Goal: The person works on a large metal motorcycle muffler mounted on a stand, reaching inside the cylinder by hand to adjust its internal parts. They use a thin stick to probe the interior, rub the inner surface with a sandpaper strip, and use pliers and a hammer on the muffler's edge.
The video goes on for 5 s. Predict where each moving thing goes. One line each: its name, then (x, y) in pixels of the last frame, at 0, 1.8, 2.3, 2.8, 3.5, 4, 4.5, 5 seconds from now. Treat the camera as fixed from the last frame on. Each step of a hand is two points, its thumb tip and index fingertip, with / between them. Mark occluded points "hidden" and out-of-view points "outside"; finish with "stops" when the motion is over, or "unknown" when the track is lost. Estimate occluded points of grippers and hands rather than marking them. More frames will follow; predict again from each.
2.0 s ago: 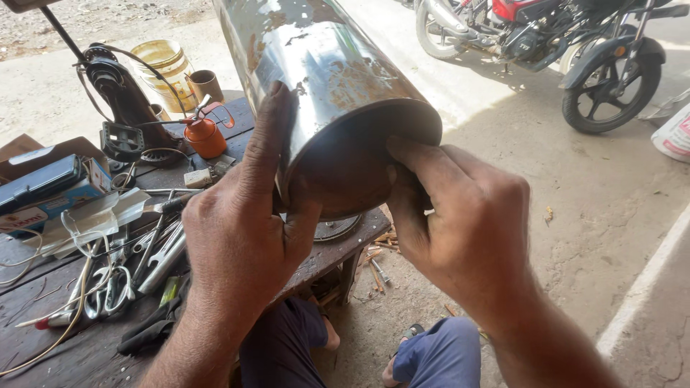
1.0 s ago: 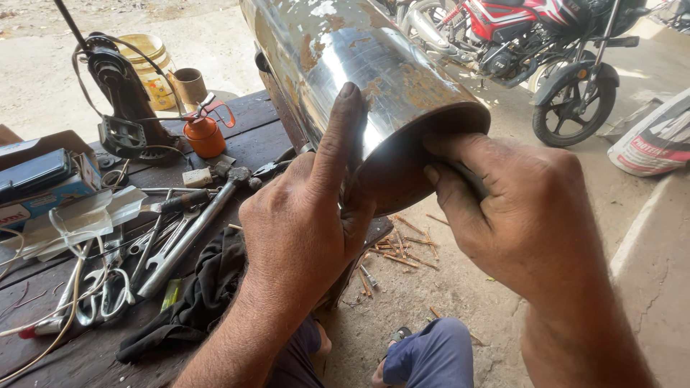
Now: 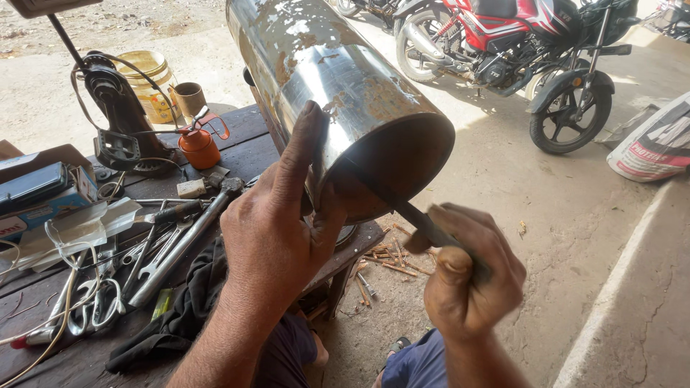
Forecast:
flat dark metal file: (412, 213) (262, 308) (310, 295) (368, 279) (440, 274) (443, 259) (428, 277) (415, 275)
dark-handled pliers: (252, 182) (252, 182) (385, 202) (483, 217) (507, 290) (498, 304) (469, 283) (480, 334)
left hand: (334, 192)/(303, 113) (327, 325)/(325, 325) unknown
right hand: (457, 257)/(446, 206) (303, 138)/(309, 135) (316, 140)/(322, 135) (459, 231)/(448, 217) (480, 304)/(484, 281) (445, 314)/(491, 284) (418, 289)/(458, 276) (409, 309)/(433, 284)

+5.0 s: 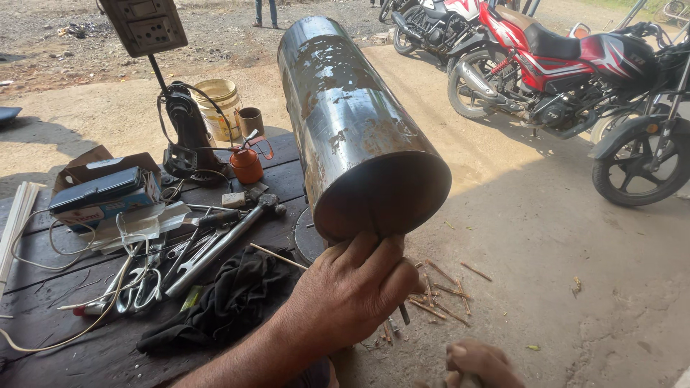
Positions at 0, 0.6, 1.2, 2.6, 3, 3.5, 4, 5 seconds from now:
flat dark metal file: (400, 305) (400, 297) (393, 294) (386, 298) (380, 298) hidden hidden hidden
dark-handled pliers: (466, 379) (430, 325) (420, 317) (424, 373) (394, 325) (389, 306) (386, 305) (451, 318)
left hand: (413, 292)/(400, 276) (400, 287)/(399, 268) (378, 288)/(394, 267) (385, 293)/(391, 273) (383, 292)/(388, 273) (375, 287)/(384, 270) (370, 291)/(381, 267) (375, 270)/(396, 248)
right hand: (413, 346)/(439, 324) (405, 329)/(431, 325) (389, 329)/(402, 330) (399, 365)/(428, 327) (385, 348)/(418, 323) (383, 337)/(417, 317) (375, 345)/(380, 327) (452, 337)/(448, 318)

